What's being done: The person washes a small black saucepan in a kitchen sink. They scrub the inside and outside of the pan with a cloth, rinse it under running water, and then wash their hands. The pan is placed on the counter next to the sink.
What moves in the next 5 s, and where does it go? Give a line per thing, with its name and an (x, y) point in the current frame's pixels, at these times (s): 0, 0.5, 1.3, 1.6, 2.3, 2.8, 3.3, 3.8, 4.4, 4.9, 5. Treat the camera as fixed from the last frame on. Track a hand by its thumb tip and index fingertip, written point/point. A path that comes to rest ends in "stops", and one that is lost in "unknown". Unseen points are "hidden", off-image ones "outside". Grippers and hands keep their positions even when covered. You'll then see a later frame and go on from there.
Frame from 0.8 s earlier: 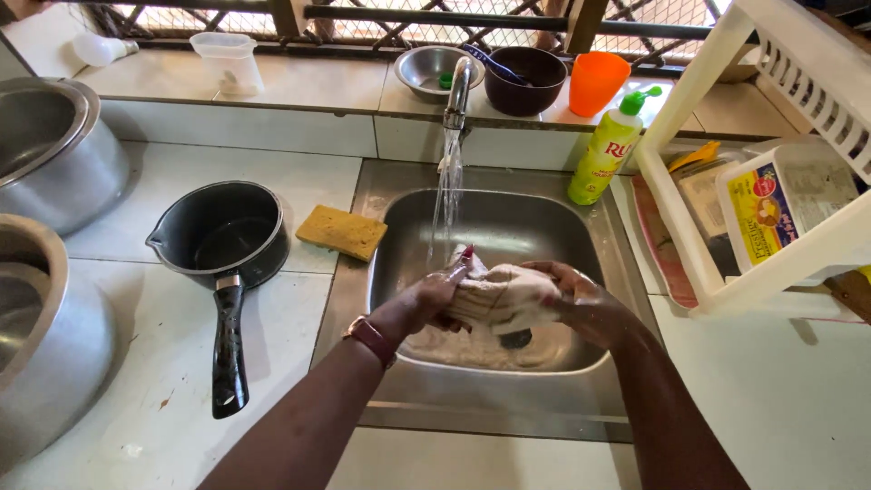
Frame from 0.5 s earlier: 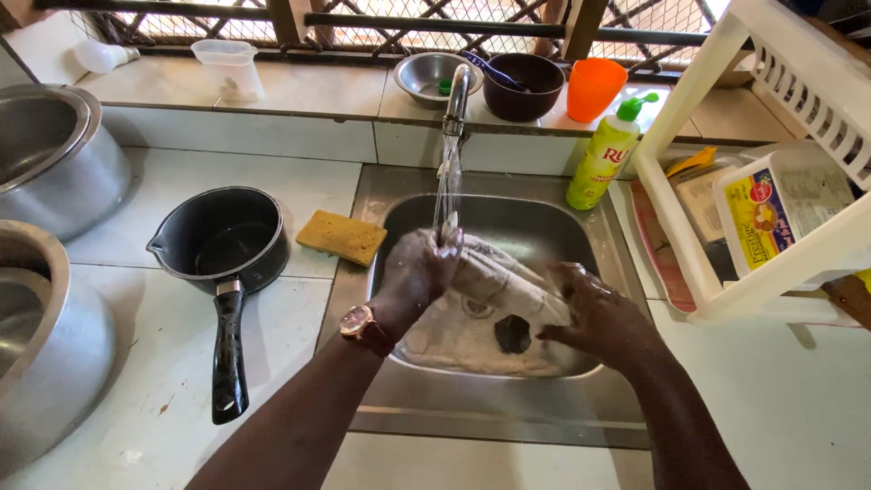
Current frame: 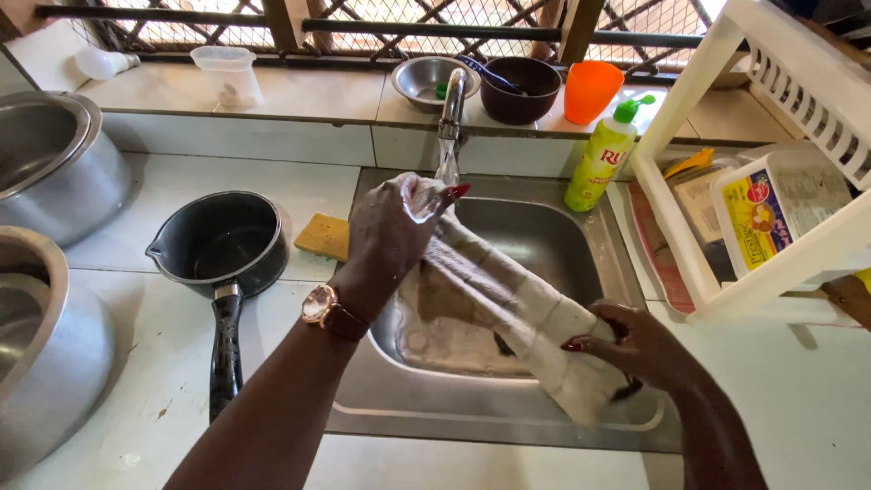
beige checked dish cloth: (514, 302) (532, 294) (458, 327) (431, 412) (433, 421) (417, 407) stops
small black saucepan: (220, 250) (220, 250) (220, 250) (220, 250) (220, 250) (225, 250) (406, 245) (443, 236) (441, 239) (449, 249) (444, 256)
left hand: (452, 199)/(421, 187) (436, 210)/(403, 175) (367, 316)/(340, 293) (381, 410)/(371, 346) (446, 439)/(432, 362) (264, 345)/(208, 309) (323, 332)/(353, 317) (392, 281)/(401, 288) (400, 275)/(403, 281) (408, 300)/(412, 302) (414, 321)/(414, 302)
right hand: (575, 354)/(581, 338) (619, 285)/(611, 274) (575, 360)/(554, 331) (516, 438)/(520, 370) (475, 435)/(506, 357) (452, 278)/(457, 266) (426, 342)/(440, 331) (423, 347)/(437, 339) stops

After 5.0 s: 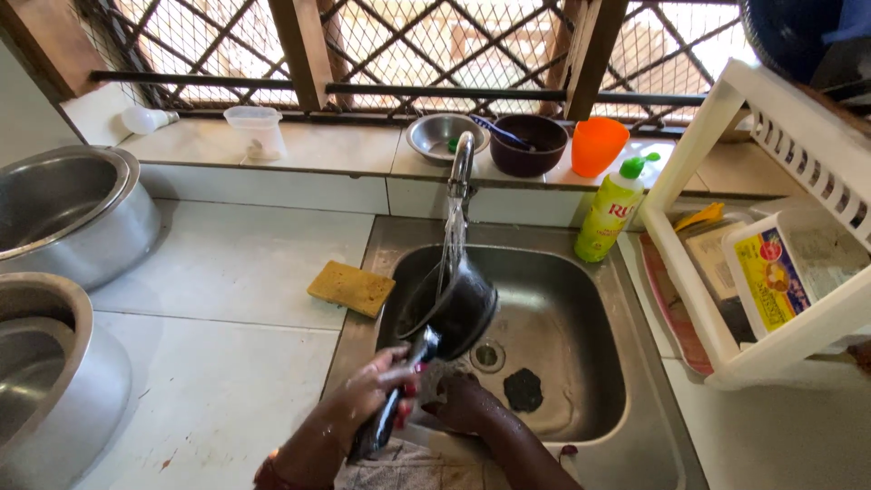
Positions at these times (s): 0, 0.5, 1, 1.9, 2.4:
left hand: (416, 374)/(418, 353) (404, 419)/(402, 362) (392, 417)/(396, 353) (400, 419)/(404, 360) (401, 419)/(403, 355)

